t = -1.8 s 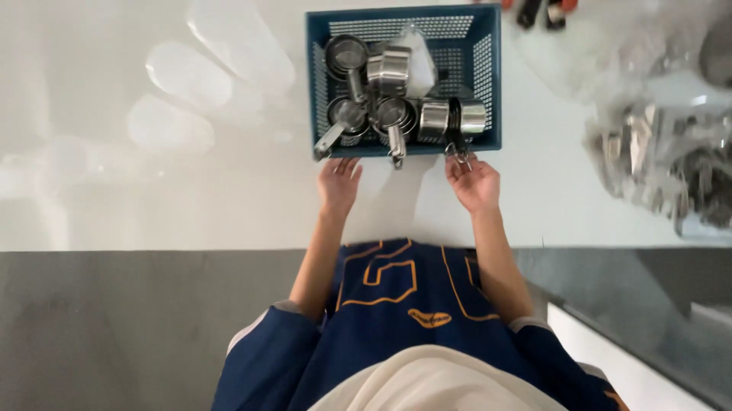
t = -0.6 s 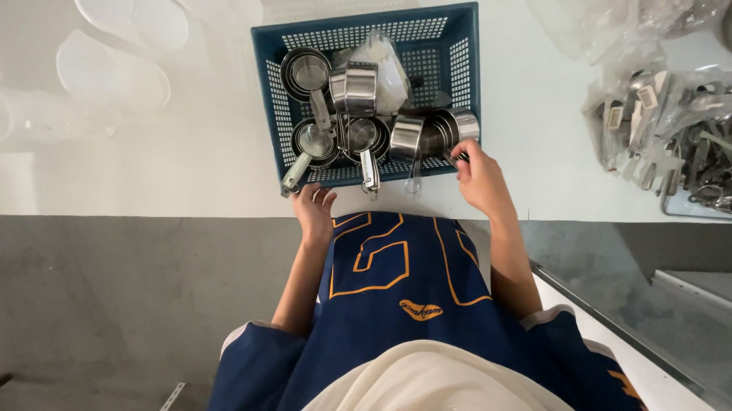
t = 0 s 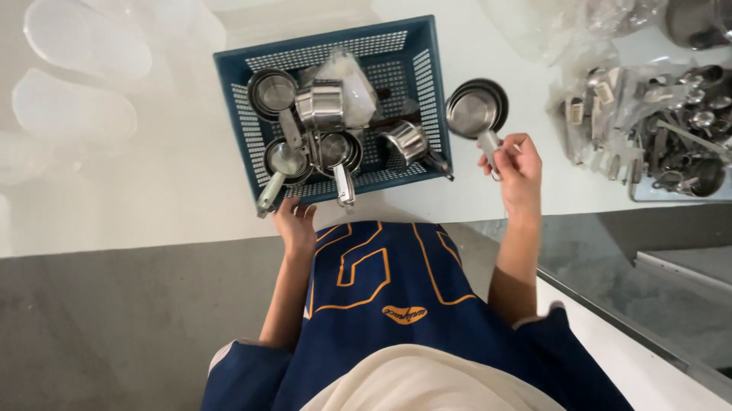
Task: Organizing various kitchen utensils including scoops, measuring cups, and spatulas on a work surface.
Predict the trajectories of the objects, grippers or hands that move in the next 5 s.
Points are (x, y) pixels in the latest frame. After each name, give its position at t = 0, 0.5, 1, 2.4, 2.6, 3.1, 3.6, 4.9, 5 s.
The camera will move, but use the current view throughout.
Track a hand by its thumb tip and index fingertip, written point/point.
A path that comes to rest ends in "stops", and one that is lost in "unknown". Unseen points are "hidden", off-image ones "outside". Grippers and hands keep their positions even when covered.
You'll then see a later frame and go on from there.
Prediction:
blue plastic basket: (334, 114) (332, 115) (328, 117) (314, 126) (319, 124) (323, 115) (324, 115) (322, 124) (322, 125)
steel measuring cup set with silver handles: (476, 111) (524, 100) (536, 100) stops
steel measuring cup set with dark handles: (406, 142) (406, 142) (404, 147) (490, 107) (494, 103) stops
nested steel measuring cup set: (321, 105) (321, 105) (321, 105) (321, 105) (321, 105) (321, 105) (273, 125) (472, 47) (466, 54)
left hand: (294, 198)/(289, 195) (292, 198)/(292, 199) (300, 196)/(305, 191) (281, 208)/(285, 204) (285, 203)/(289, 199) (287, 194)/(287, 188) (285, 196)/(288, 190) stops
right hand: (496, 150)/(504, 147) (516, 136)/(517, 132) (427, 165)/(437, 149) (484, 142)/(499, 130) (484, 139)/(503, 123) (329, 173)/(331, 155) (278, 167)/(278, 154) (459, 91)/(458, 89) (454, 100)/(454, 94)

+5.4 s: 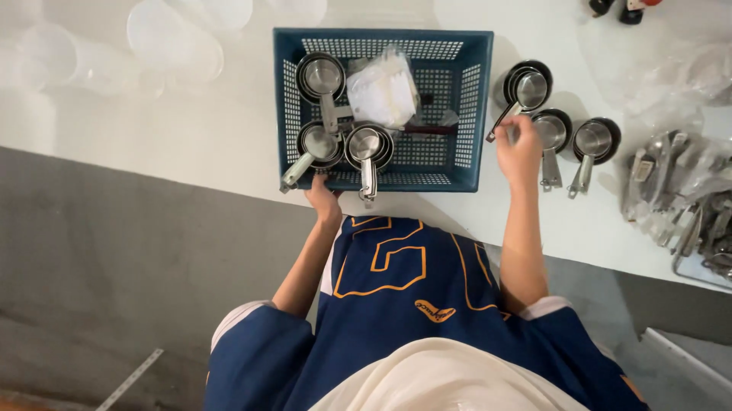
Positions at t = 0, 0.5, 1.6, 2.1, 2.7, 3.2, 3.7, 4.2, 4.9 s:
steel measuring cup set with shiny handles: (368, 146) (368, 145) (611, 90) (602, 76) (591, 73) stops
steel measuring cup set with wide grey handles: (320, 78) (320, 78) (320, 78) (320, 78) (320, 78) (328, 69) (519, 113) (522, 170) (531, 176)
steel measuring cup set with pale green handle: (319, 144) (319, 144) (319, 144) (319, 144) (319, 144) (319, 144) (326, 135) (409, 135) (485, 164)
left hand: (321, 174)/(320, 168) (323, 173)/(317, 164) (321, 173)/(321, 168) (325, 175)/(318, 164) (327, 176)/(320, 167) (324, 190)/(305, 182) (326, 151)/(296, 125) (392, 155)/(382, 118) (477, 192)/(469, 153)
right hand: (499, 130)/(502, 127) (366, 172)/(379, 149) (601, 120)/(613, 113) (584, 90)/(589, 89) (447, 105)/(445, 84) (336, 100)/(337, 104) (502, 160)/(496, 157) (506, 202)/(498, 202) (521, 202)/(510, 201)

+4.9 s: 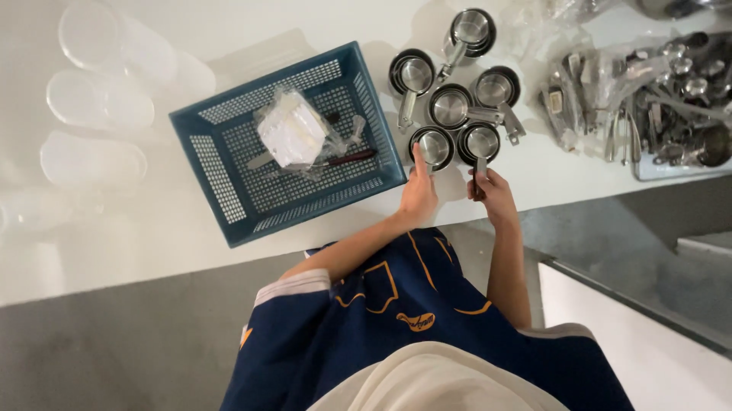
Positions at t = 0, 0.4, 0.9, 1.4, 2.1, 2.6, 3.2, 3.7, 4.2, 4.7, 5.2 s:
blue plastic basket: (288, 143) (288, 143) (288, 143) (288, 143) (288, 143) (288, 143) (288, 143) (288, 143) (288, 143) (286, 150) (258, 171)
white packet in clear plastic: (292, 130) (292, 130) (288, 123) (239, 121) (218, 175) (229, 170) (229, 150) (236, 169) (224, 169) (186, 207) (186, 207)
small dark-handled spatulas: (339, 156) (339, 156) (339, 156) (339, 156) (308, 139) (307, 133) (361, 124) (367, 129) (368, 136) (409, 157) (379, 156)
left hand: (434, 178)/(411, 145) (449, 184)/(416, 151) (332, 143)/(293, 98) (254, 147)/(226, 116) (227, 199)/(198, 187) (234, 196)/(206, 182) (239, 172)/(210, 153) (236, 198)/(197, 183) (250, 192)/(220, 175) (344, 215)/(342, 193) (313, 231)/(309, 207)
right hand: (479, 171)/(470, 174) (499, 166)/(496, 173) (479, 148)/(481, 139) (466, 155)/(466, 142) (341, 152)/(324, 140) (327, 142)/(319, 130) (356, 129)/(358, 127) (360, 135)/(362, 131) (357, 142)/(356, 137) (388, 175)/(382, 162) (353, 172)/(349, 159)

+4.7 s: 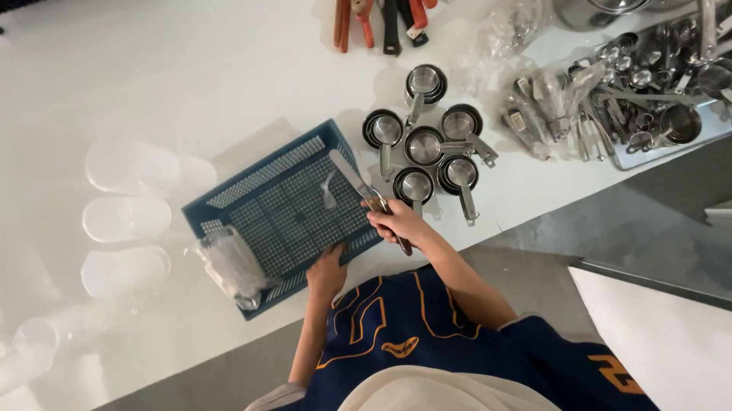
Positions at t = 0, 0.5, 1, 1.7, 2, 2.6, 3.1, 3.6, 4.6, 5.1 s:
blue plastic basket: (286, 217) (266, 241) (265, 244) (269, 233) stops
small dark-handled spatulas: (371, 199) (342, 205) (319, 218) (337, 217) stops
bunch of long wooden-handled spatulas: (359, 7) (359, 7) (359, 7) (359, 7) (359, 7) outside outside outside (320, 74) (295, 153)
pair of orange-handled spatulas: (351, 23) (351, 23) (351, 23) (351, 23) (351, 23) (351, 23) outside (358, 17) (337, 24) (329, 27)
left hand: (347, 263)/(343, 242) (323, 283)/(316, 262) (325, 282)/(316, 262) (342, 168)/(331, 142) (384, 26)/(381, 18) outside (367, 16)/(356, 9) (345, 62)/(336, 50) (374, 140)/(352, 110) (393, 188)/(358, 150)
right hand: (370, 217)/(364, 206) (340, 222)/(335, 212) (320, 239)/(326, 220) (497, 182)/(498, 179) (538, 192)/(541, 189) (537, 205)/(539, 203) (540, 197)/(541, 194) (541, 196)/(544, 193) (428, 127)/(426, 111) (363, 167)/(368, 149)

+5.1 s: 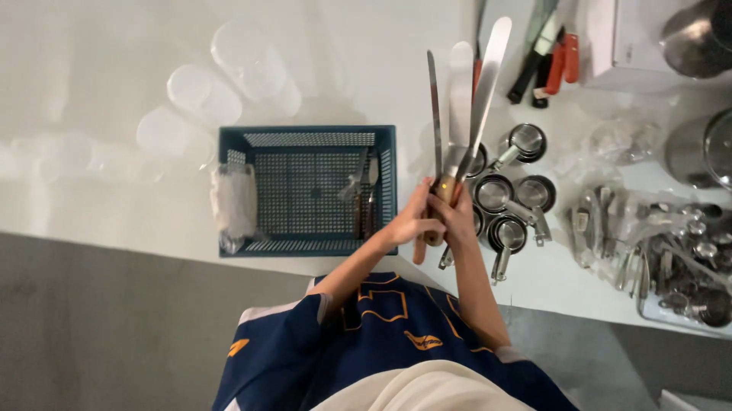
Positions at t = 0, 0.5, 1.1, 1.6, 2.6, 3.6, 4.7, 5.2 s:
blue plastic basket: (308, 191) (308, 191) (347, 183) (378, 106) (360, 16) stops
bunch of long wooden-handled spatulas: (453, 160) (447, 200) (458, 210) (473, 213) (387, 180) (388, 183) (383, 166) (377, 152)
left hand: (443, 227)/(432, 177) (317, 201)/(298, 182) (281, 234)/(273, 225) (380, 186)/(361, 179) (419, 196)/(412, 181) (419, 187)/(408, 162) (415, 196)/(399, 168) (404, 195)/(392, 171)
right hand: (430, 194)/(441, 182) (448, 227)/(447, 208) (469, 236)/(466, 219) (485, 239)/(487, 219) (407, 193)/(414, 188) (406, 198)/(420, 181) (412, 210)/(431, 188) (404, 215)/(426, 184)

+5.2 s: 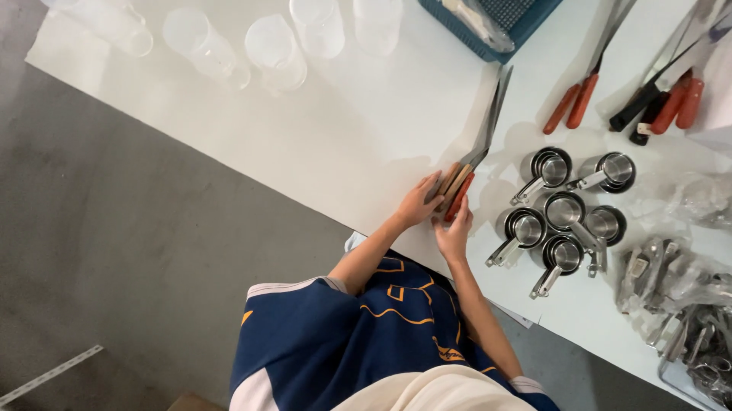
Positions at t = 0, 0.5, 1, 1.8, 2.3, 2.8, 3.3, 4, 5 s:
bunch of long wooden-handled spatulas: (474, 158) (495, 145) (511, 159) stops
large translucent plastic measuring jug: (379, 11) (379, 11) (379, 11) (463, 106) (491, 196) (698, 303) (615, 288) (526, 246) (519, 255)
large translucent plastic measuring jug: (377, 37) (377, 37) (377, 37) (433, 139) (422, 174) (427, 207) (424, 195) (448, 207) (443, 211)
left hand: (443, 198)/(439, 170) (443, 198)/(442, 174) (428, 89)/(411, 78) (424, 158)/(410, 155) (421, 192)/(410, 194) (388, 171)/(401, 183) (401, 175)/(426, 184) (439, 219)/(411, 217) (451, 229)/(453, 229)
right hand: (434, 217)/(467, 194) (437, 221)/(471, 192) (447, 219)/(486, 191) (410, 163)/(489, 138) (459, 192)/(527, 176) (612, 288)/(654, 239) (567, 258)/(572, 216) (477, 217)/(556, 201) (488, 241)/(509, 202)

